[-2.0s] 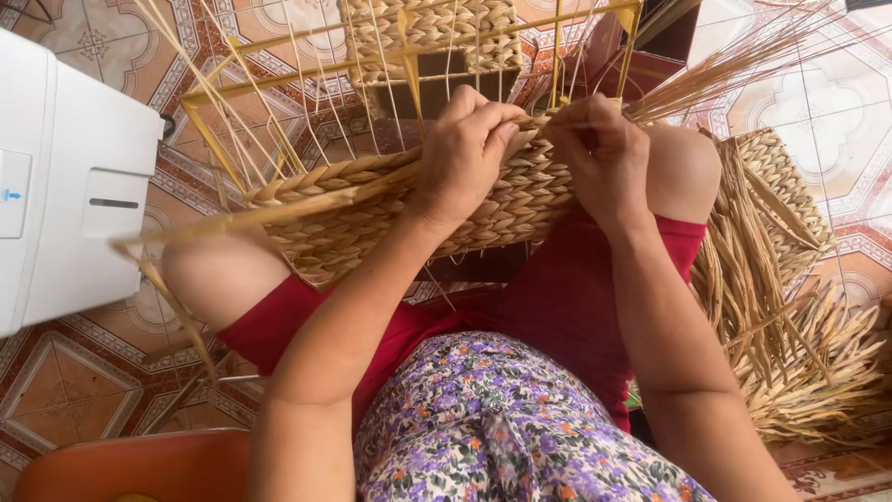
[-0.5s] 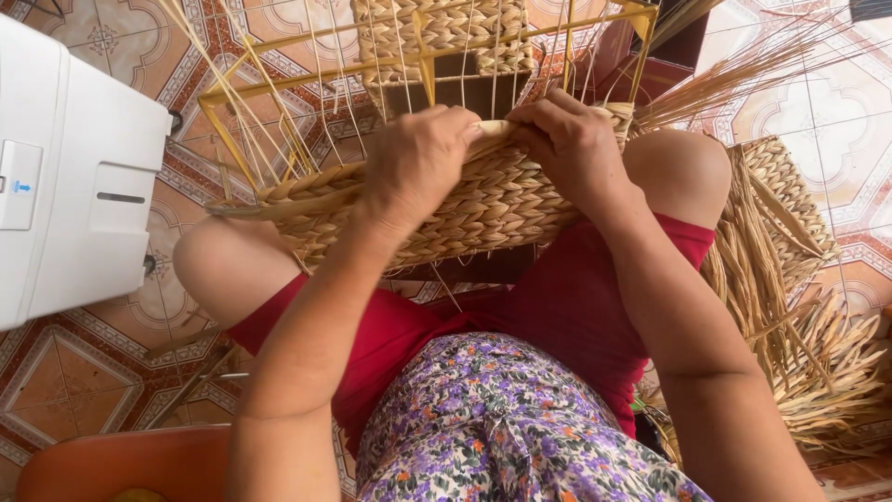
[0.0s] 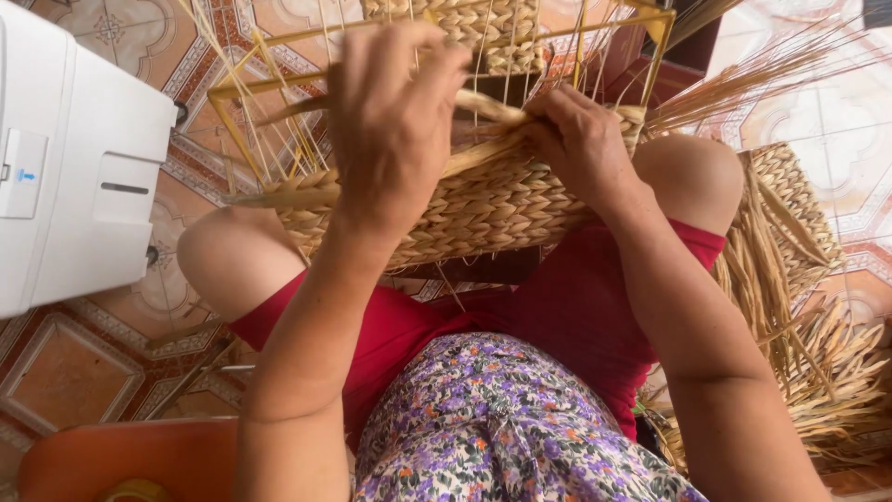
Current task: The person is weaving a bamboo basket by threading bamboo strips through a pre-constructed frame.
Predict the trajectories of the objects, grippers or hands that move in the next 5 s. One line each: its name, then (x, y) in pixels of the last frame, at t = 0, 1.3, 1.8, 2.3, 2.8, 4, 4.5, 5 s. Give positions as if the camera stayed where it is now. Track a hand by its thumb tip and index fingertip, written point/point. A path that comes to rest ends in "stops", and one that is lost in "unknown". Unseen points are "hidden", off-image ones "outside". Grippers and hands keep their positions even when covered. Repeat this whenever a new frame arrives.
long dried weaving strip: (300, 198) (334, 221) (328, 192) (343, 171) (367, 134) (371, 172) (330, 207) (333, 203)
short dried weaving strip: (467, 100) (391, 127) (370, 140) (378, 124) (402, 150) (455, 232) (453, 217) (498, 135)
left hand: (480, 61)/(464, 63) (477, 143)/(490, 136) (463, 135)/(470, 127) (485, 148)/(491, 120) (473, 124)/(473, 92) (390, 139)/(456, 134) (450, 153)/(359, 97) (461, 157)/(472, 136)
right hand: (527, 122)/(536, 121) (527, 104)/(535, 94) (508, 147)/(502, 120) (511, 117)/(521, 109) (516, 118)/(528, 110) (507, 103)/(515, 97) (501, 129)/(492, 129) (540, 88)/(534, 98)

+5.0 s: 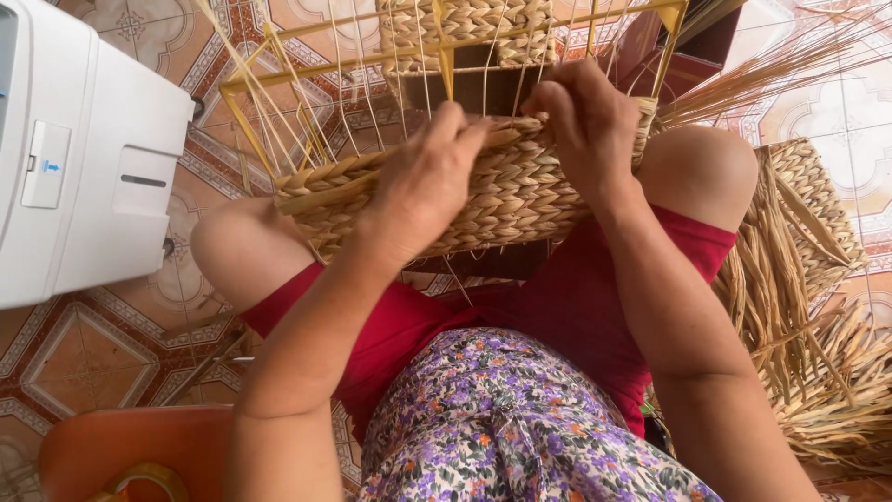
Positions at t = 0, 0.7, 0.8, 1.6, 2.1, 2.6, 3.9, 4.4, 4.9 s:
long dried weaving strip: (341, 191) (337, 193) (336, 196) (327, 205) (404, 147) (345, 56) (406, 37) (639, 93) (498, 74)
short dried weaving strip: (509, 125) (526, 65) (497, 83) (363, 134) (417, 144) (467, 154) (434, 198) stops
left hand: (471, 147)/(483, 126) (495, 90)/(497, 100) (490, 113)/(491, 120) (433, 141)/(446, 126) (410, 159)/(397, 142) (459, 183)/(454, 172) (423, 94)/(417, 94) (430, 154)/(411, 142) (374, 153)/(382, 153)
right hand: (552, 78)/(547, 88) (512, 108)/(511, 104) (510, 99)/(509, 104) (499, 102)/(501, 90) (460, 144)/(462, 125) (472, 107)/(486, 91) (512, 54)/(510, 56) (510, 81)/(499, 87) (823, 72)/(787, 44)

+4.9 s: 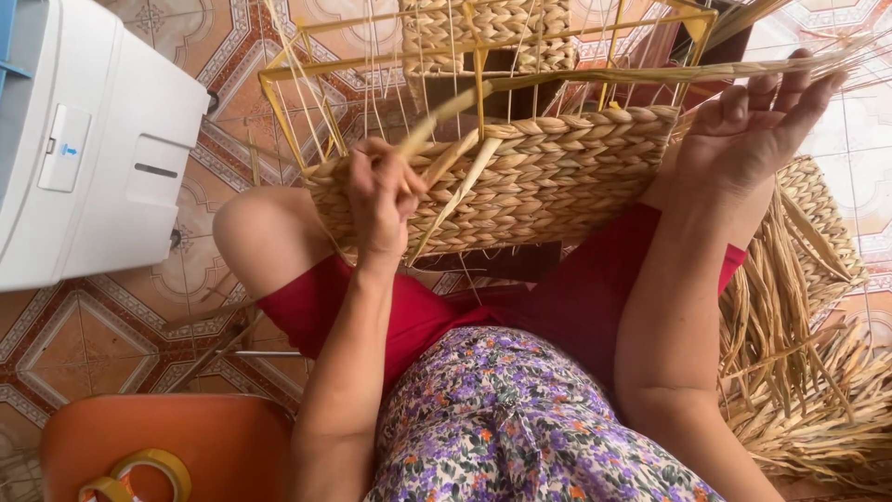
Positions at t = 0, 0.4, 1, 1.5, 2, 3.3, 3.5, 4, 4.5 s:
long dried weaving strip: (516, 81) (409, 123) (339, 199) (344, 209) (350, 244) (326, 241) (324, 225) (321, 186) (232, 210)
short dried weaving strip: (454, 199) (454, 199) (454, 199) (454, 199) (423, 135) (446, 138) (426, 147) (411, 163) (397, 179)
left hand: (392, 154)/(399, 155) (336, 178)/(360, 190) (255, 190)/(283, 190) (356, 234)/(361, 236) (422, 151)/(429, 148) (443, 195)/(434, 126) (401, 158)/(418, 143) (439, 106)/(435, 125) (346, 156)/(300, 72)
right hand: (833, 88)/(797, 61) (837, 91)/(816, 63) (815, 79)/(819, 50) (632, 89)/(619, 92) (463, 145)/(462, 124) (483, 109)/(486, 107) (445, 137)/(444, 126) (455, 115)/(457, 114) (435, 127)/(427, 126)

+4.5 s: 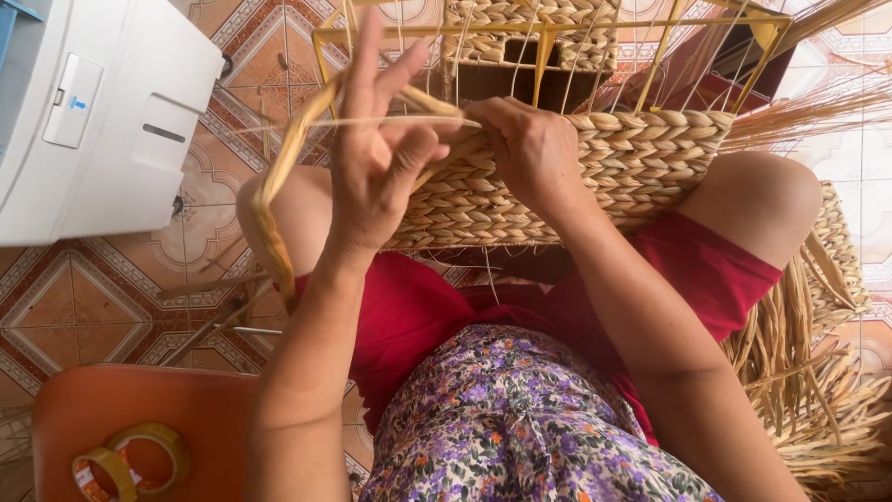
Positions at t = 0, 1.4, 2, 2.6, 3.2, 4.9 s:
woven basket with yellow wire frame: (538, 134) (535, 136) (533, 134) (531, 141) (523, 134) (511, 132)
long dried weaving strip: (276, 179) (306, 226) (412, 135) (410, 174) (367, 196) (367, 196)
short dried weaving strip: (439, 165) (456, 105) hidden hidden hidden hidden
left hand: (413, 134)/(375, 40) (433, 124)/(446, 100) (435, 129)/(420, 106) (397, 136)/(389, 141) (315, 146)/(318, 139) (111, 152)/(58, 102)
right hand: (482, 116)/(474, 114) (474, 105)/(479, 110) (463, 119)/(459, 114) (669, 96)/(668, 74) (698, 232)/(716, 226) (472, 141)/(471, 109)

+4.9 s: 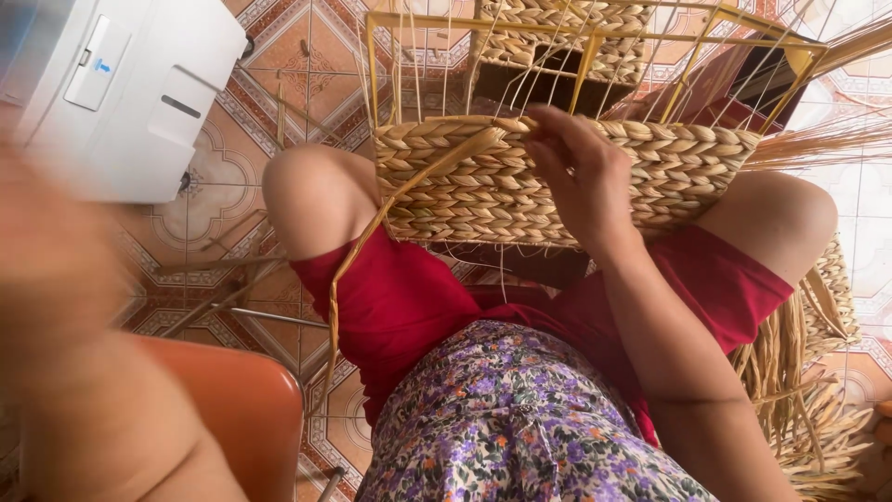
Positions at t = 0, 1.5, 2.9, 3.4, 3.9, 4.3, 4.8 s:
long dried weaving strip: (365, 234) (341, 336) (380, 208) (413, 193) (290, 190) (297, 180) (293, 198)
long dried weaving strip: hidden (300, 166) hidden (445, 148) (421, 178) (327, 202) (199, 112)
left hand: (239, 125)/(205, 70) (465, 147)/(471, 132) (436, 119)/(450, 118) (411, 82)/(454, 47) (423, 117)/(408, 107) (443, 120)/(440, 115) (434, 137)/(426, 126)
right hand: (529, 145)/(532, 113) (526, 87)/(527, 94) (488, 109)/(491, 105) (486, 103)/(475, 98) (477, 98)/(483, 98) (485, 109)/(493, 115) (459, 104)/(463, 107)

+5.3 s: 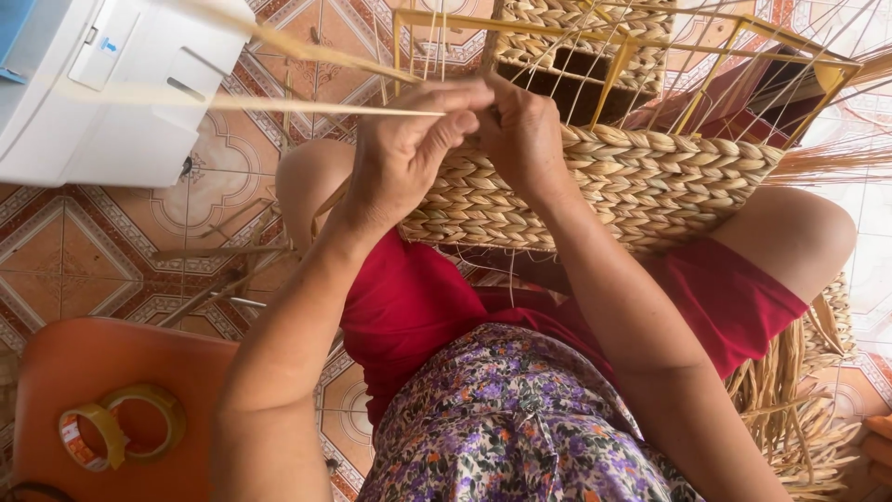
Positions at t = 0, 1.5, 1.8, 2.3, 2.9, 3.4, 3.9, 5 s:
long dried weaving strip: (321, 212) (428, 197) (194, 82) (283, 236) (304, 163) (402, 44) (237, 211) (497, 68)
long dried weaving strip: (279, 42) (344, 296) (349, 254) (341, 304) (321, 238) (358, 263) (358, 263) (361, 275)
left hand: (470, 113)/(475, 102) (433, 91)/(443, 90) (334, 118)/(292, 14) (415, 173)/(385, 129) (386, 100)/(415, 102) (383, 100)/(415, 96) (371, 132)/(357, 108) (392, 73)/(413, 65)
right hand: (475, 94)/(469, 102) (465, 95)/(460, 95) (442, 100)/(436, 108) (452, 91)/(460, 95) (432, 100)/(432, 99) (442, 92)/(423, 96) (424, 97)/(426, 97) (407, 86)/(413, 84)

